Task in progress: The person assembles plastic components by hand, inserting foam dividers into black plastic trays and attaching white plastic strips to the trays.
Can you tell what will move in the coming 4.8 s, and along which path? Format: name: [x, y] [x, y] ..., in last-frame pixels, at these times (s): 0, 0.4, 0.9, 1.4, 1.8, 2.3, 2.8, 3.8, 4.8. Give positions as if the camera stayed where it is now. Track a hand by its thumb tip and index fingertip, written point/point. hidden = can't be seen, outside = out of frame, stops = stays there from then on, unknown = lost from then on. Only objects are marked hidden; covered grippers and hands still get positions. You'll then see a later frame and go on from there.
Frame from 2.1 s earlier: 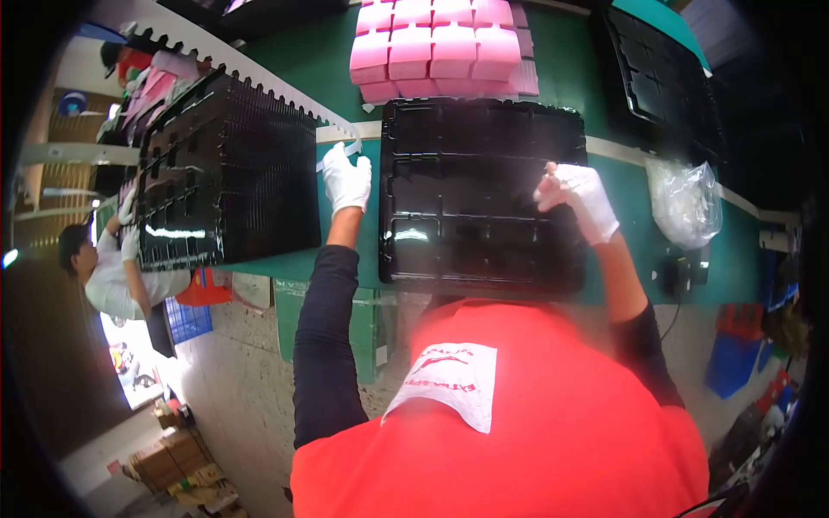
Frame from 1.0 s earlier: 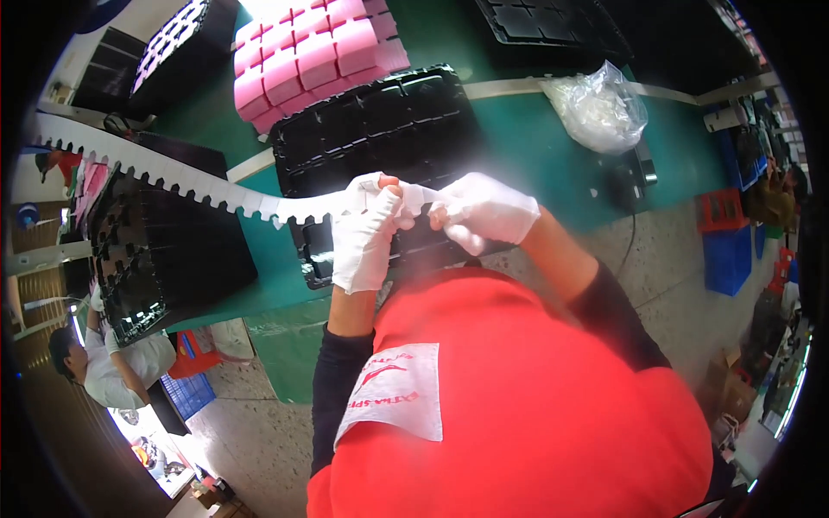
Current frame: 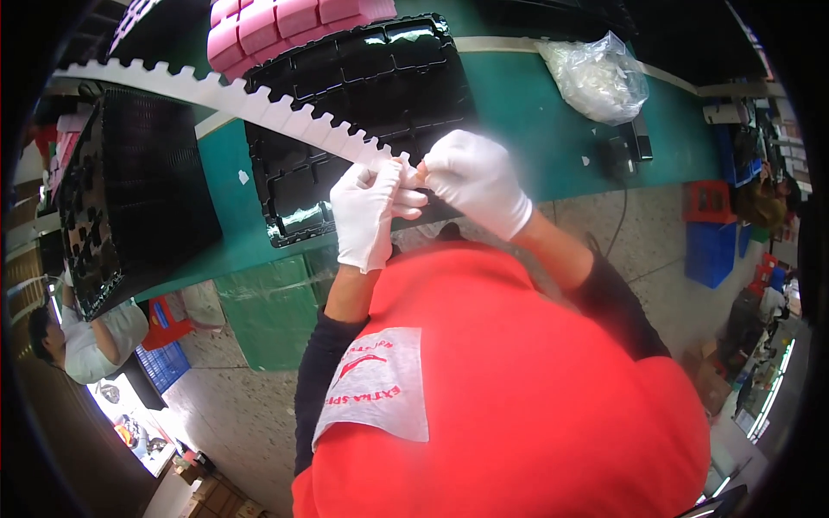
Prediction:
white notched strip: [266, 111] [213, 155] [173, 106] stops
small white adhesive tab: hidden [468, 158] [458, 174] stops
left hand: [395, 162]/[400, 161] [287, 177]/[290, 173] [379, 203]/[378, 187] [452, 206]/[450, 176] [452, 209]/[459, 171] [448, 208]/[458, 173] [445, 208]/[455, 175] [439, 182]/[444, 171] [438, 183]/[441, 171]
right hand: [428, 171]/[426, 164] [473, 157]/[477, 160] [461, 171]/[466, 170] [470, 163]/[470, 160] [481, 165]/[479, 165] [472, 165]/[476, 164] [469, 163]/[472, 159] [467, 171]/[467, 165] [470, 172]/[474, 161]

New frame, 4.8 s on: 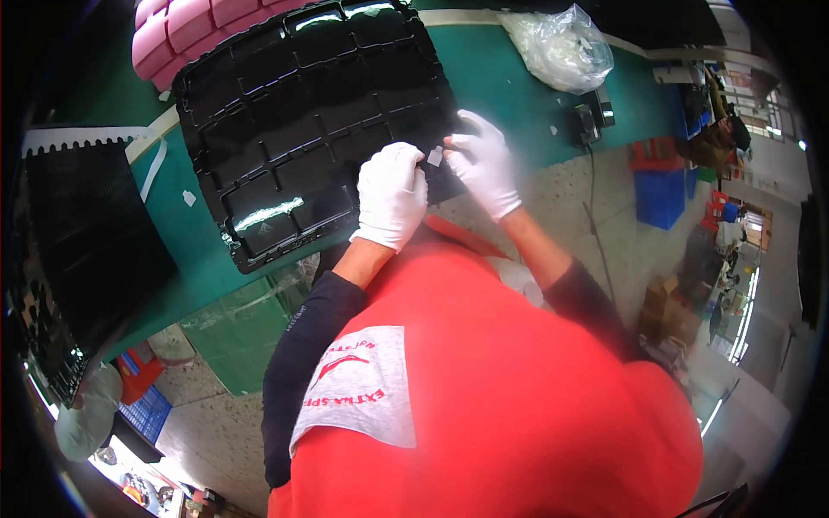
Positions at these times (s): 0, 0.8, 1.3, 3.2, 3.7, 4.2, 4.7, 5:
left hand: [416, 170]/[420, 157] [416, 170]/[422, 158] [426, 177]/[429, 160] [403, 182]/[405, 164] [454, 169]/[460, 150] [469, 182]/[473, 165] [468, 192]/[472, 173] [438, 157]/[436, 142]
right hand: [446, 154]/[450, 142] [445, 154]/[449, 149] [440, 159]/[446, 152] [567, 50]/[557, 39] [571, 57]/[565, 44] [563, 50]/[561, 47] [532, 54]/[529, 53] [496, 47]/[500, 63]

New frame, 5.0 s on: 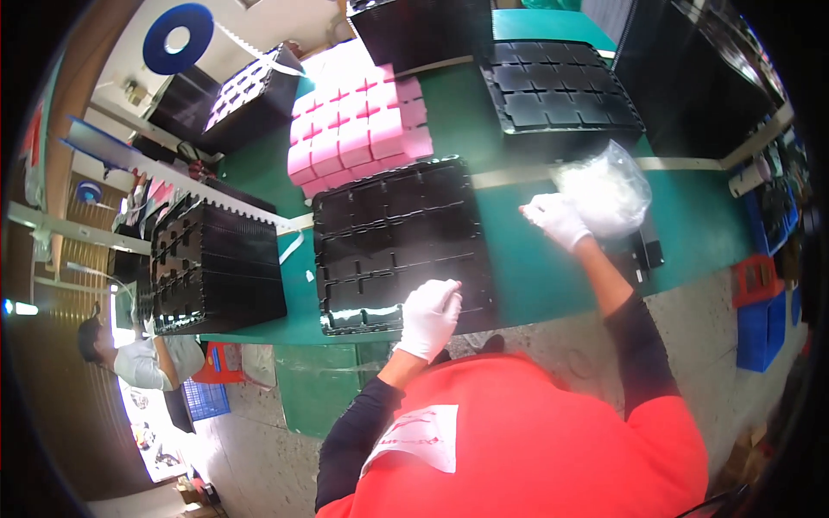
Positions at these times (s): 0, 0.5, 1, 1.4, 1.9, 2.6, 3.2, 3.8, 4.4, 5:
pink foam divider sheet: hidden [332, 121] [340, 121] [328, 118] [325, 123] [364, 230] [376, 245] [381, 246] [379, 249] [376, 258]
left hand: [455, 296]/[455, 285] [321, 172]/[313, 165] [334, 158]/[332, 143] [334, 151]/[327, 128] [295, 144]/[296, 140] [328, 280]/[328, 272] [347, 301]/[344, 297] [337, 309]/[337, 299] [332, 313]/[334, 304] [335, 316]/[337, 310]
right hand: [521, 206]/[531, 219] [390, 135]/[394, 133] [389, 127]/[386, 128] [371, 113]/[375, 109] [378, 111]/[372, 107] [436, 258]/[438, 247] [462, 284]/[461, 270] [484, 273]/[496, 266] [477, 292]/[479, 296] [482, 285]/[488, 291]

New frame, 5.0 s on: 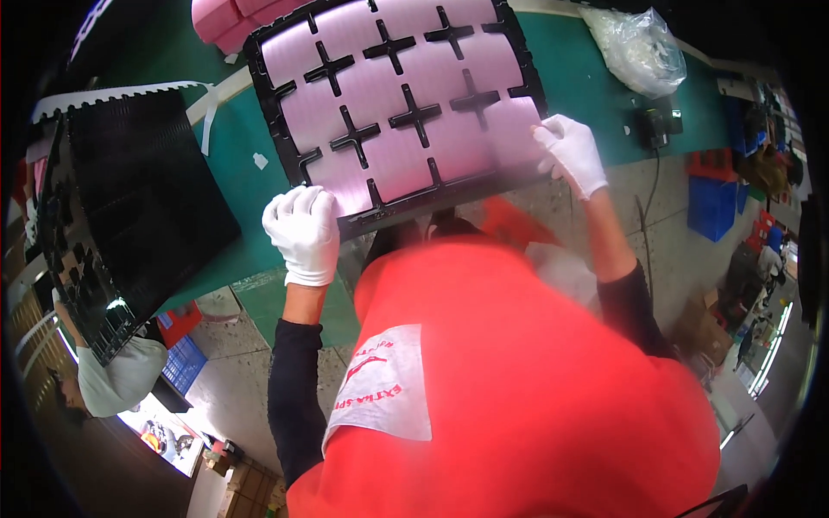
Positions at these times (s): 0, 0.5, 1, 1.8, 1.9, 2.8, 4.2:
left hand: [324, 206]/[329, 195] [327, 210]/[332, 205] [328, 212]/[332, 205] [323, 206]/[329, 201] [326, 206]/[331, 202] [328, 210]/[332, 201] [345, 221]/[335, 201]

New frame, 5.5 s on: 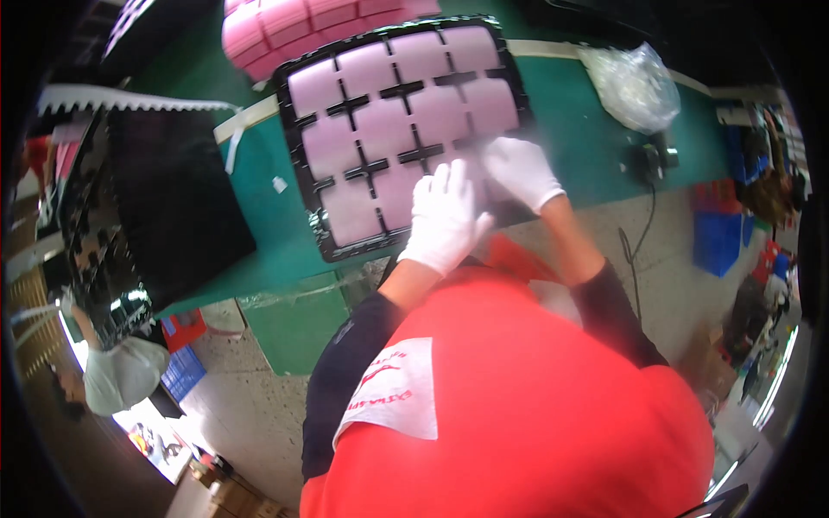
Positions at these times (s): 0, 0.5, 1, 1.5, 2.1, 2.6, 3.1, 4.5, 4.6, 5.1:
left hand: [485, 218]/[465, 182] [410, 216]/[381, 185] [383, 233]/[361, 205] [408, 161]/[393, 131] [369, 59]/[345, 24] [365, 53]/[345, 33] [329, 37]/[320, 16] [365, 142]/[348, 110] [351, 162]/[331, 130] [298, 187]/[292, 175]
right hand: [487, 155]/[490, 157] [486, 146]/[485, 153] [481, 157]/[479, 164] [460, 100]/[468, 113] [418, 26]/[430, 12] [417, 27]/[436, 34] outside [447, 82]/[459, 62] [447, 94]/[459, 73] [433, 238]/[431, 229]

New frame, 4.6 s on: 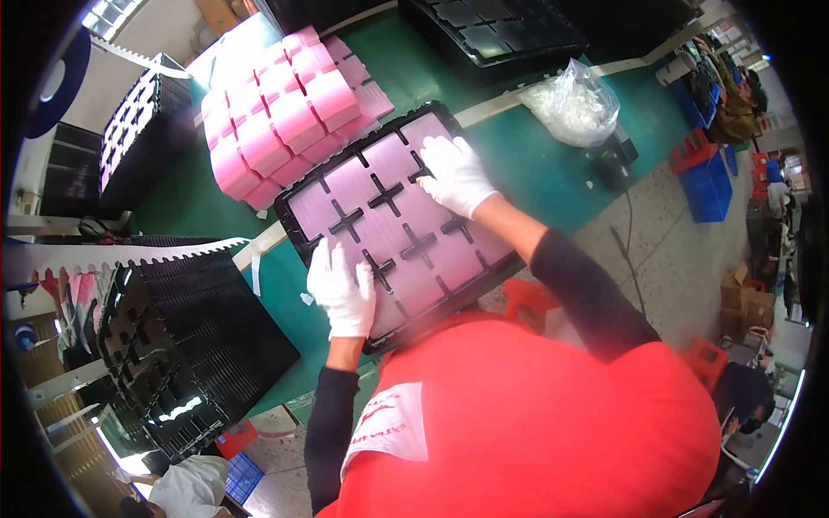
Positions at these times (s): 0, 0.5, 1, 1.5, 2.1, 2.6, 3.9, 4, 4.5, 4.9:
white notched strip: [143, 254] [143, 254] [143, 254] [143, 254] [143, 254] [143, 254] [143, 254] [142, 245] [148, 278] [172, 278]
black plastic tray: [402, 228] [402, 228] [402, 7] [499, 29] [499, 37] [502, 39] [473, 17] stops
pink foam divider sheet: [402, 225] [403, 225] [328, 11] hidden hidden hidden hidden hidden hidden hidden
left hand: [362, 267]/[338, 245] [323, 297]/[314, 287] [311, 285]/[313, 279] [321, 296]/[309, 292] [326, 304]/[308, 302] [330, 301]/[311, 301] [292, 258]/[279, 253] [266, 246]/[250, 250] [268, 255]/[273, 242] [304, 261]/[306, 251]
right hand: [422, 186]/[427, 163] [448, 310]/[444, 304] [509, 71]/[518, 45] [564, 38]/[556, 56] [555, 55]/[549, 68] [548, 52]/[554, 64] [325, 183]/[321, 175] [287, 224]/[285, 219] [293, 259]/[286, 250] [323, 256]/[319, 255]

